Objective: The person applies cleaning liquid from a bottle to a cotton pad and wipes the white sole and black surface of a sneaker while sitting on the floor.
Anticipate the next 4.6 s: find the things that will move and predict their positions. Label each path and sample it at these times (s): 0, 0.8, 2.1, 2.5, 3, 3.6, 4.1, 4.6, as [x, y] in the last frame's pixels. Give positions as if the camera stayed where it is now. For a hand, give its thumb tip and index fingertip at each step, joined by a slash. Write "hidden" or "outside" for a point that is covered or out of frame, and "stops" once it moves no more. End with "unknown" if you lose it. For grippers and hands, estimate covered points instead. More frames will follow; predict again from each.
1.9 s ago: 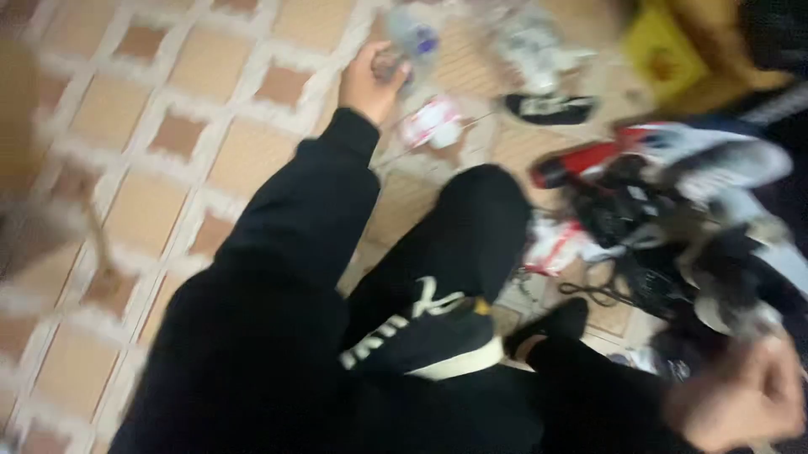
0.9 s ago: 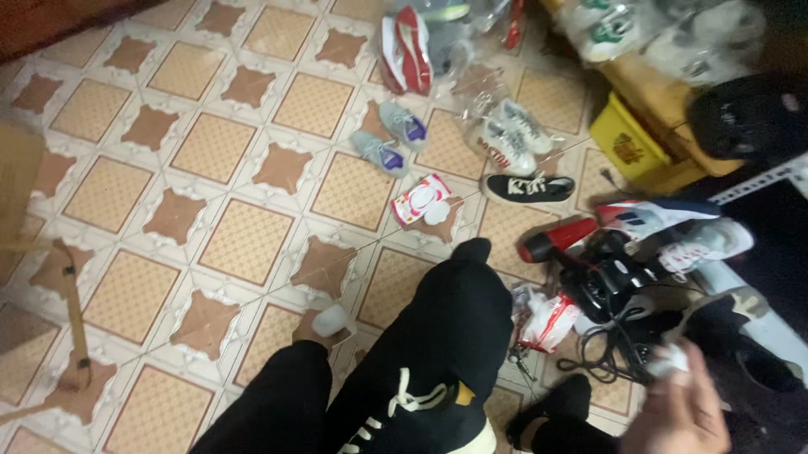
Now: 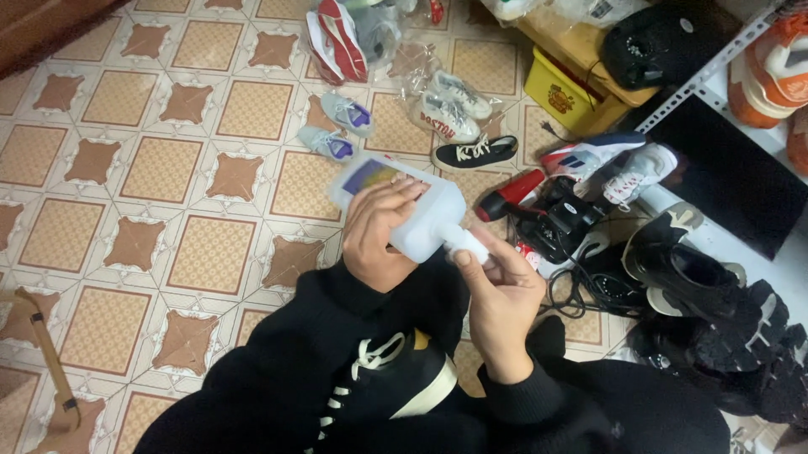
black sneaker with white sole and tan heel tab: [385, 385] [385, 385] [385, 385] [383, 371] [464, 406] [516, 379] [522, 371] [528, 395]
translucent plastic cleaning liquid bottle: [398, 206] [371, 187] [322, 304] stops
white cotton pad: [470, 250] [466, 249] [402, 361] [469, 315] [589, 397] outside outside outside
left hand: [429, 210]/[420, 208] [435, 213]/[437, 218] [331, 304]/[301, 279] [319, 410]/[317, 340] outside/[461, 427] outside/[578, 436] outside [508, 384]/[580, 380]
right hand: [461, 253]/[479, 228] [450, 251]/[472, 229] [394, 362]/[394, 354] [464, 318]/[466, 308] [568, 387]/[597, 379] outside outside outside

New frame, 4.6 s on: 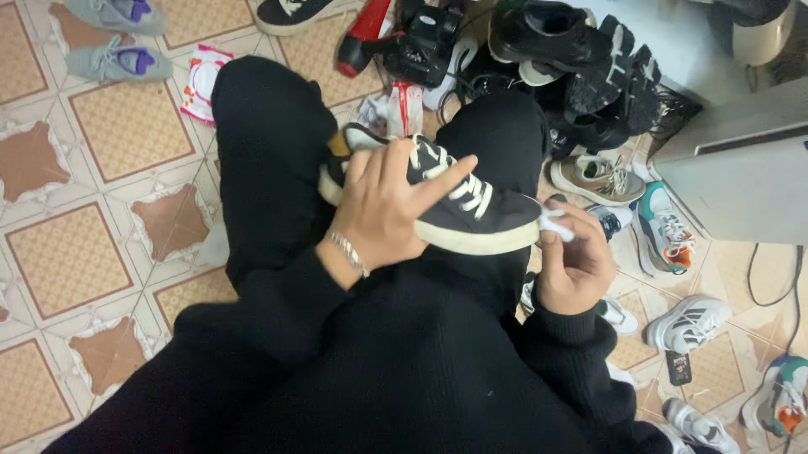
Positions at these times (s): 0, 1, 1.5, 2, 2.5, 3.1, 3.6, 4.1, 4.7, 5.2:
black sneaker with white sole and tan heel tab: [436, 199] [394, 194] [397, 191] [396, 192] [394, 191] [394, 190] [394, 188] [394, 186] [396, 181] [398, 174]
white cotton pad: [554, 226] [490, 232] [507, 209] [487, 229] [482, 228] [473, 235] [505, 215] [460, 234] [471, 224] [510, 194]
left hand: [417, 202]/[471, 156] [442, 228]/[436, 166] [437, 253]/[439, 161] [431, 227]/[440, 160] [440, 232]/[439, 155] [430, 218]/[439, 154] [442, 229]/[436, 151] [457, 221]/[437, 145] [450, 227]/[434, 138] [451, 228]/[431, 132]
right hand: [545, 224]/[551, 223] [494, 227]/[486, 228] [511, 207]/[507, 209] [488, 224]/[483, 224] [477, 225]/[474, 225] [471, 230]/[464, 232] [502, 212]/[499, 213] [460, 231]/[454, 232] [464, 218]/[461, 222] [510, 195]/[507, 193]

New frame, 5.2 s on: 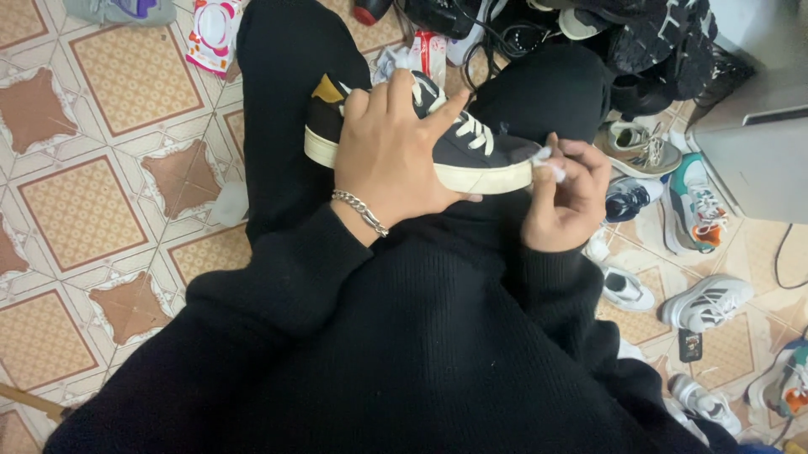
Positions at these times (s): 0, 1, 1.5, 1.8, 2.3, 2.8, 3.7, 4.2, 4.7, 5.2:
black sneaker with white sole and tan heel tab: [424, 136] [425, 131] [429, 130] [428, 126] [426, 163] [449, 195] [442, 195] [445, 198] [443, 199] [386, 194]
white cotton pad: [548, 163] [544, 165] [513, 182] [494, 183] [547, 181] [510, 212] [511, 215] [523, 207] [544, 190] [409, 245]
left hand: [477, 198]/[463, 89] [480, 188]/[457, 76] [481, 187]/[456, 80] [487, 183]/[457, 77] [398, 194]/[370, 138] [400, 214]/[409, 192] [400, 218]/[403, 190] [397, 221]/[408, 195] [406, 209]/[389, 205] [402, 225]/[337, 231]
right hand: [548, 164]/[544, 162] [542, 161]/[539, 162] [507, 176]/[505, 175] [489, 180]/[492, 178] [536, 178]/[536, 178] [492, 205]/[500, 208] [494, 213]/[501, 214] [507, 202]/[511, 203] [530, 184]/[536, 186] [388, 247]/[397, 241]

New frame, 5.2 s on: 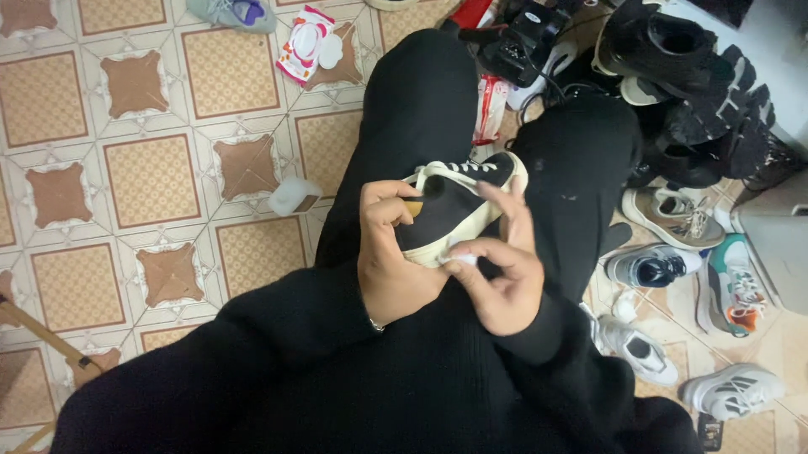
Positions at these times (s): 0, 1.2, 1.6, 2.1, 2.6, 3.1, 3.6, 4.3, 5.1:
black sneaker with white sole and tan heel tab: [454, 206] [480, 200] [520, 192] [530, 200] [558, 193] [512, 185] [485, 187] [514, 190] [554, 183]
white cotton pad: [460, 259] [496, 258] [553, 254] [579, 233] [703, 243] [674, 237] [564, 196] [584, 263] [653, 263]
left hand: [460, 237]/[407, 229] [514, 231]/[446, 237] [557, 199]/[505, 216] [556, 215]/[527, 234] [523, 201]/[546, 144] [529, 238]/[546, 113] [430, 228]/[418, 199] [556, 253]/[582, 232] [591, 255]/[622, 216]
right hand: [440, 256]/[449, 252] [481, 254]/[486, 254] [541, 246]/[545, 245] [571, 229]/[572, 230] [723, 248]/[698, 232] [688, 235]/[673, 245] [551, 197]/[563, 185] [579, 257]/[585, 250] [653, 256]/[642, 258]

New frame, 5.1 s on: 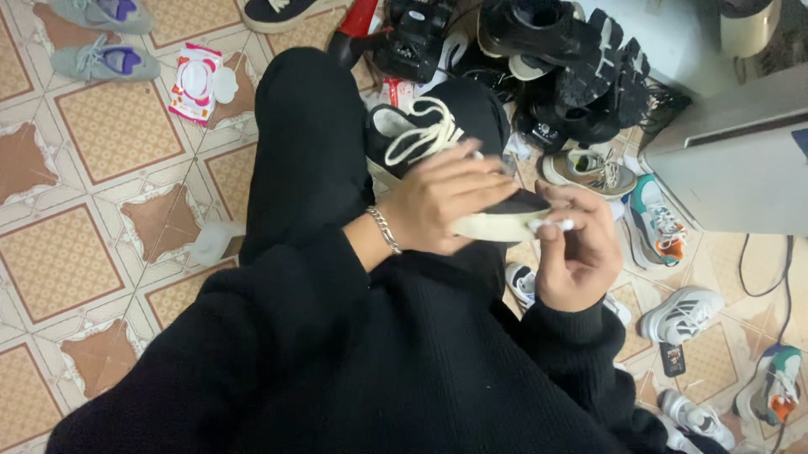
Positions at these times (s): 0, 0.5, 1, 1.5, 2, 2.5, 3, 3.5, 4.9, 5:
black sneaker with white sole and tan heel tab: [448, 170] [389, 213] [382, 220] [371, 230] [360, 236] [362, 230] [355, 223] [354, 225] [342, 232] [346, 232]
white cotton pad: [550, 224] [524, 197] [509, 221] [511, 220] [473, 262] [495, 242] [493, 204] [493, 209] [470, 223] [485, 206]
left hand: [497, 230]/[516, 187] [460, 238]/[491, 191] [465, 241]/[476, 217] [449, 254]/[474, 228] [438, 258]/[463, 243] [433, 249]/[451, 224] [425, 237]/[429, 206] [424, 240]/[427, 214] [418, 244]/[421, 221] [419, 246]/[423, 222]
right hand: [546, 219]/[542, 221] [513, 195]/[513, 201] [496, 217]/[492, 223] [498, 217]/[494, 217] [456, 261]/[457, 263] [480, 237]/[476, 245] [480, 199]/[479, 204] [479, 199]/[474, 208] [453, 226]/[452, 227] [465, 210]/[461, 212]

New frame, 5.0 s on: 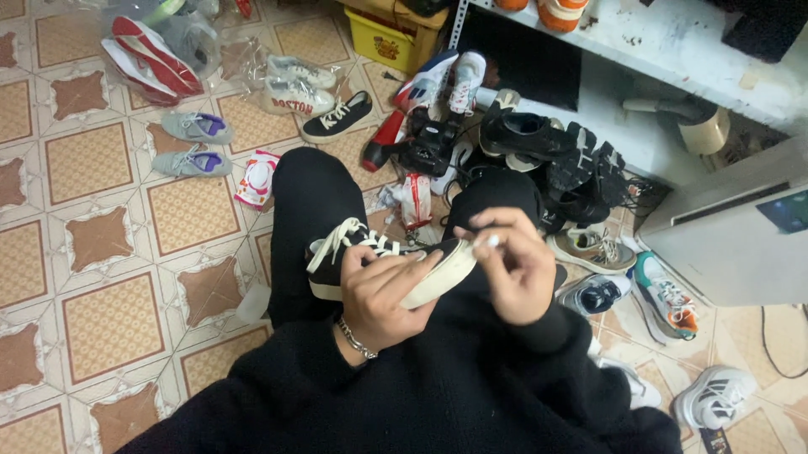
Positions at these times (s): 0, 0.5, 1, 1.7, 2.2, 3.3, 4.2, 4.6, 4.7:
black sneaker with white sole and tan heel tab: [385, 265] [391, 271] [390, 276] [393, 272] [390, 262] [419, 237] [370, 224] [371, 241] [373, 239]
white cotton pad: [489, 241] [485, 251] [477, 285] [500, 265] [486, 277] [524, 226] [511, 200] [642, 278] [630, 305]
left hand: [440, 280]/[444, 254] [450, 284]/[456, 263] [449, 297]/[461, 287] [451, 285]/[463, 271] [468, 276]/[477, 251] [401, 272]/[366, 225] [405, 234]/[386, 225] [384, 276]/[382, 256] [387, 270]/[385, 257]
right hand: [474, 243]/[472, 247] [473, 253]/[474, 255] [465, 289]/[468, 293] [483, 268]/[488, 273] [476, 274]/[480, 279] [523, 223]/[523, 222] [508, 194]/[507, 198] [642, 273]/[642, 286] [628, 292]/[629, 308]

